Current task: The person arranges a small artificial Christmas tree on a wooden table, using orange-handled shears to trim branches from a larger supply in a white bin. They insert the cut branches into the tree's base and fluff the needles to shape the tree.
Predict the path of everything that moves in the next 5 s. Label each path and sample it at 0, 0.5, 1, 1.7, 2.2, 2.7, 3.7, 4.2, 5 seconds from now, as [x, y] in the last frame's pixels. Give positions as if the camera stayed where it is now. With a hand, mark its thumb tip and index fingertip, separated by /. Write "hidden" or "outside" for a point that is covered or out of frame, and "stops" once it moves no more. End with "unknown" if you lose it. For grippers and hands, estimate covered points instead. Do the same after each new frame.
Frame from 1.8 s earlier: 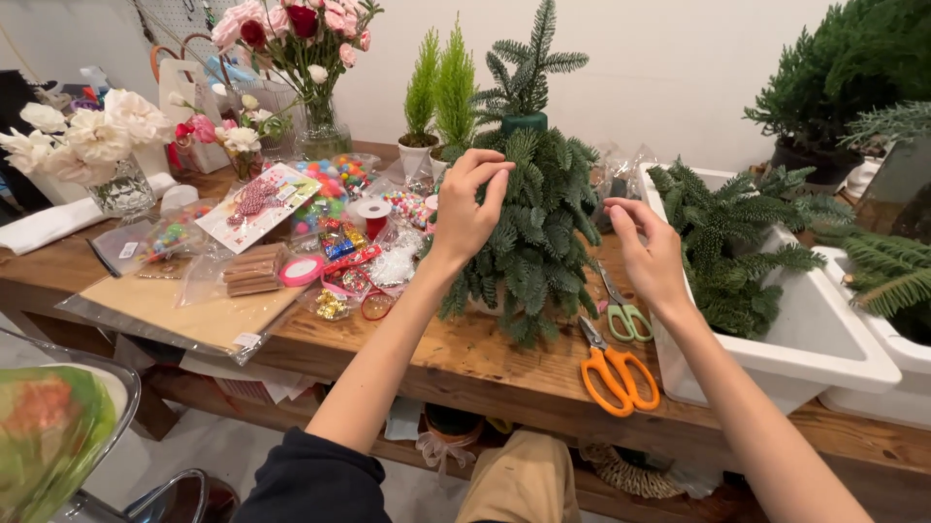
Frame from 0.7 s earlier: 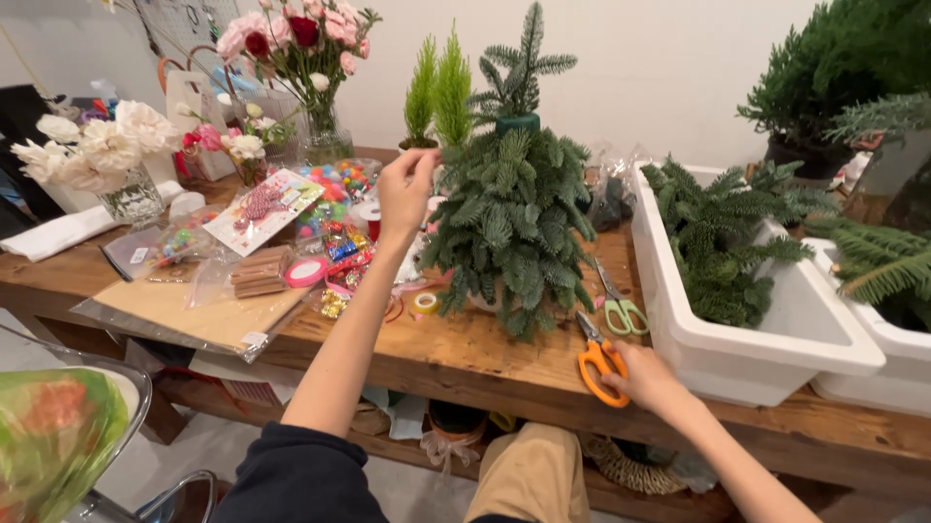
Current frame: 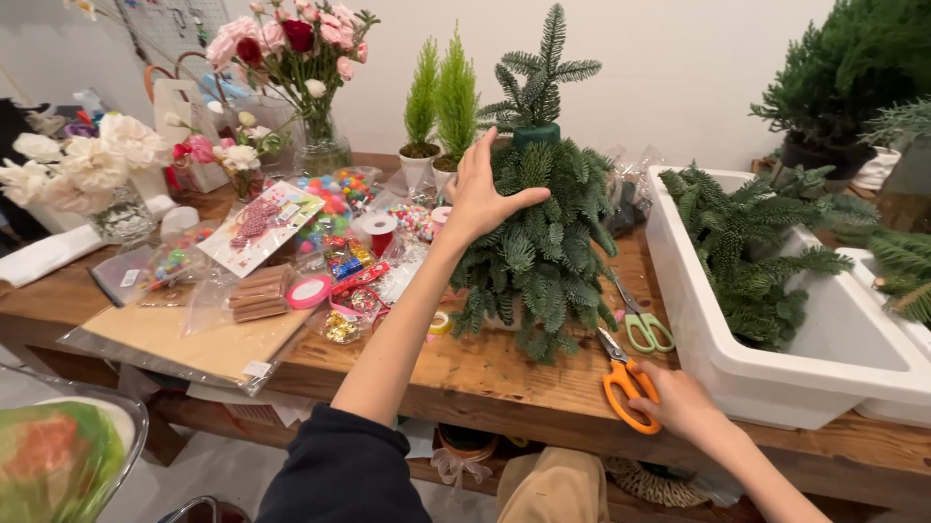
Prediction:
orange-handled shears: [626, 384] [644, 366] stops
left hand: [548, 190]/[494, 127] [413, 190]/[405, 191] [420, 249]/[448, 276] [428, 250]/[425, 252] [547, 171]/[550, 169] [545, 183]/[545, 184] [556, 192]/[554, 181] [544, 168]/[551, 155] [559, 179]/[556, 179]
right hand: [626, 403]/[634, 369] [579, 339]/[577, 335] [563, 344]/[573, 338] [606, 327]/[606, 343] [579, 176]/[568, 158] [607, 170]/[590, 135] [570, 186]/[565, 157] [664, 153]/[642, 153] [563, 176]/[567, 185]

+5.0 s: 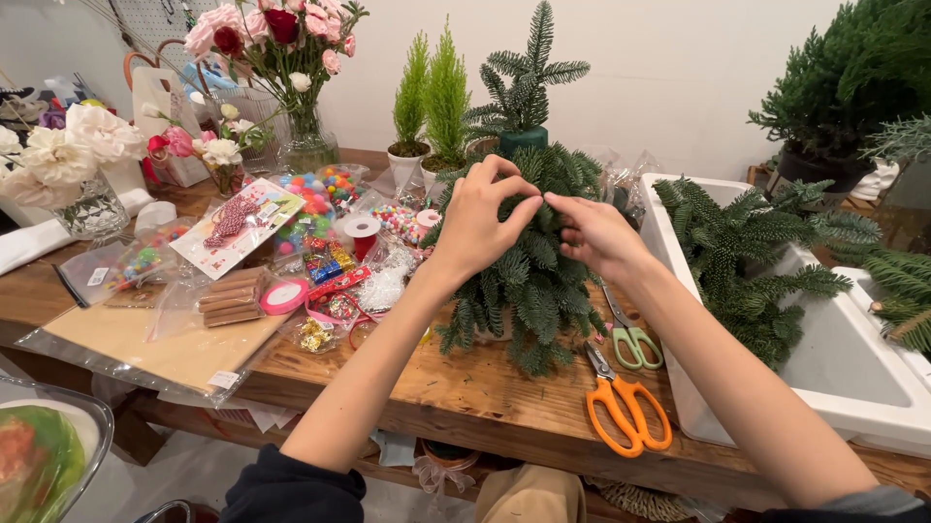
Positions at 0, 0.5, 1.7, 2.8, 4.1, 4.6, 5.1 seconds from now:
left hand: [536, 199]/[533, 199] [541, 217]/[541, 211] [519, 167]/[516, 162] [504, 181]/[501, 174] [509, 193]/[510, 183] [517, 188]/[509, 180] [472, 181]/[461, 168]
right hand: [544, 194]/[549, 201] [568, 165]/[563, 181] [559, 183]/[563, 196] [574, 188]/[578, 189] [523, 102]/[546, 130] [518, 131]/[531, 124] [542, 160]/[554, 138]

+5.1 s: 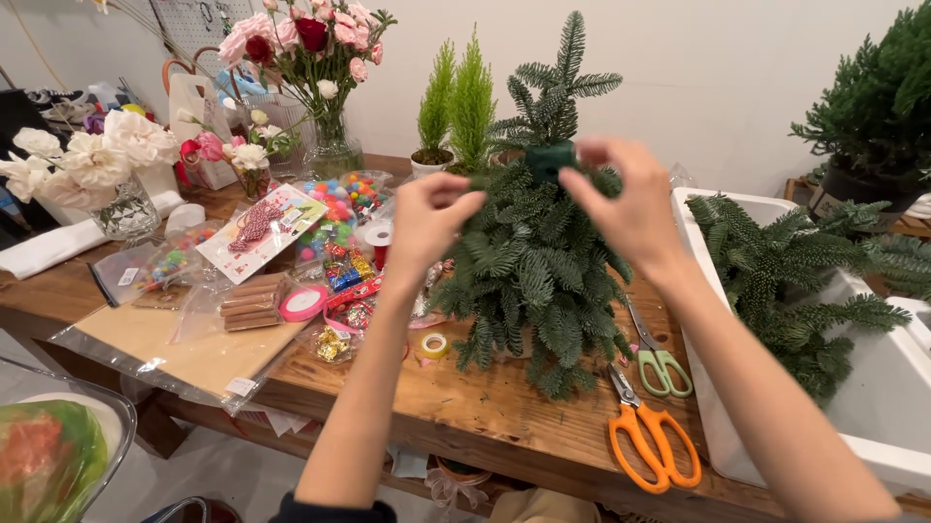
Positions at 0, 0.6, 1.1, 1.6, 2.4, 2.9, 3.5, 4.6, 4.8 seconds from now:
left hand: [487, 197]/[476, 183] [477, 267]/[483, 251] [537, 264]/[505, 250] [525, 277]/[514, 272] [514, 257]/[513, 253] [519, 274]/[513, 271] [533, 272]/[514, 300] [522, 326]/[511, 295] [506, 330]/[500, 304]
right hand: [560, 177]/[574, 155] [521, 294]/[521, 285] [542, 258]/[552, 255] [522, 269]/[535, 253] [538, 259]/[544, 241] [534, 270]/[543, 250] [545, 264]/[546, 270] [551, 253]/[548, 276] [543, 267]/[546, 279]

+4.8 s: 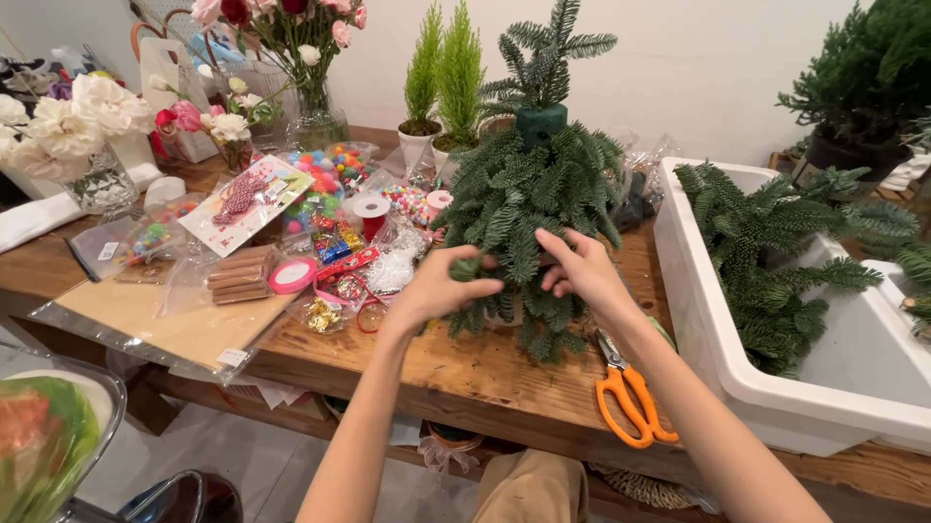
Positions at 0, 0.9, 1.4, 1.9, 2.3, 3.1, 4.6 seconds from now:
small fir sprig: hidden hidden [598, 267] [543, 172] [541, 170] [538, 160] [537, 155]
left hand: [501, 292]/[495, 268] [537, 214]/[504, 197] [539, 238]/[542, 224] [512, 148]/[518, 145] [536, 151]/[527, 143] [519, 151]/[527, 151] [557, 144]/[544, 151]
right hand: [537, 229]/[539, 243] [560, 287]/[552, 261] [600, 240]/[582, 246] [558, 175]/[558, 161] [551, 168]/[555, 153] [608, 67]/[595, 76] [693, 249]/[684, 238]

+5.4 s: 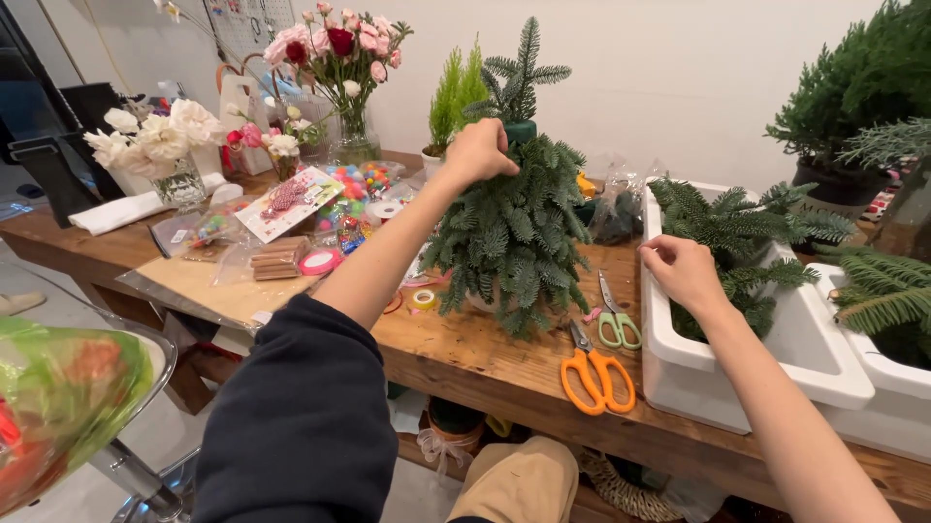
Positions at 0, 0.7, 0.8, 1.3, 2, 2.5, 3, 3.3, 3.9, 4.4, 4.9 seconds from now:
small fir sprig: [503, 163] [503, 152] [505, 150] [492, 147] [413, 281] [428, 311] [468, 280] [482, 263] hidden hidden hidden
left hand: [517, 171]/[507, 154] [503, 154]/[504, 144] [505, 152]/[509, 142] [511, 155]/[495, 136] [410, 254]/[415, 249] [431, 266]/[427, 268] [479, 274]/[474, 263] [490, 258]/[482, 246] [488, 269]/[490, 260] [483, 273]/[489, 255] [484, 270]/[494, 265]
right hand: [637, 252]/[637, 252] [637, 255]/[636, 255] [638, 255]/[636, 254] [635, 256]/[636, 255] [478, 263]/[466, 221] [492, 297]/[488, 268] [512, 234]/[508, 228] [493, 250]/[498, 243] [575, 105]/[571, 111] [484, 131]/[514, 135] [489, 131]/[519, 137]

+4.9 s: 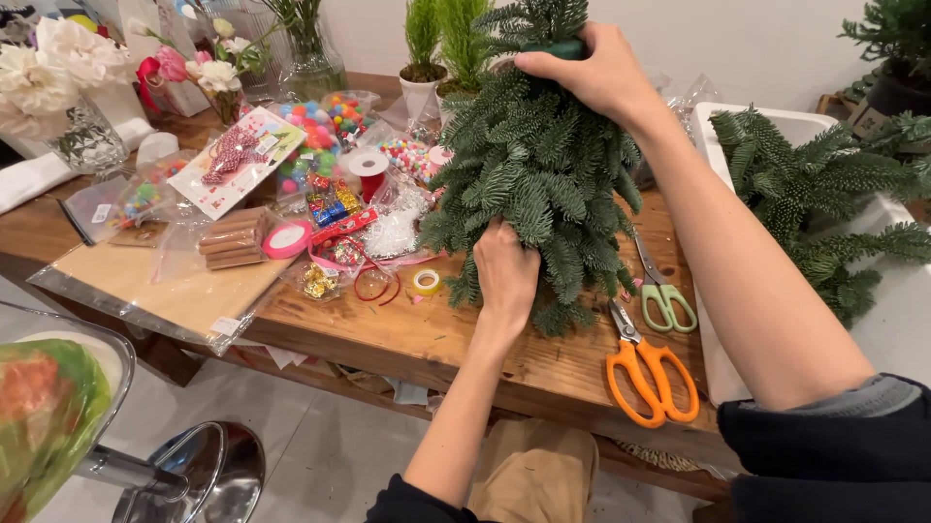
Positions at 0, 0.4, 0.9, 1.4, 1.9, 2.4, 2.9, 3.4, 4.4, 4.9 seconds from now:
left hand: [507, 261]/[521, 255] [514, 259]/[526, 240] [524, 258]/[525, 259] [523, 260]/[531, 264] [538, 264]/[493, 234] [463, 277]/[462, 257] [425, 273]/[432, 260] [450, 284]/[447, 255] [441, 251]/[455, 245] [438, 252]/[455, 245]
right hand: [517, 59]/[562, 66] [521, 59]/[553, 65] [522, 60]/[562, 66] [519, 61]/[552, 64] [521, 63]/[559, 69] [665, 103]/[666, 78] [621, 329]/[612, 315] [594, 335]/[576, 295] [610, 286]/[590, 285] [619, 293]/[598, 284]

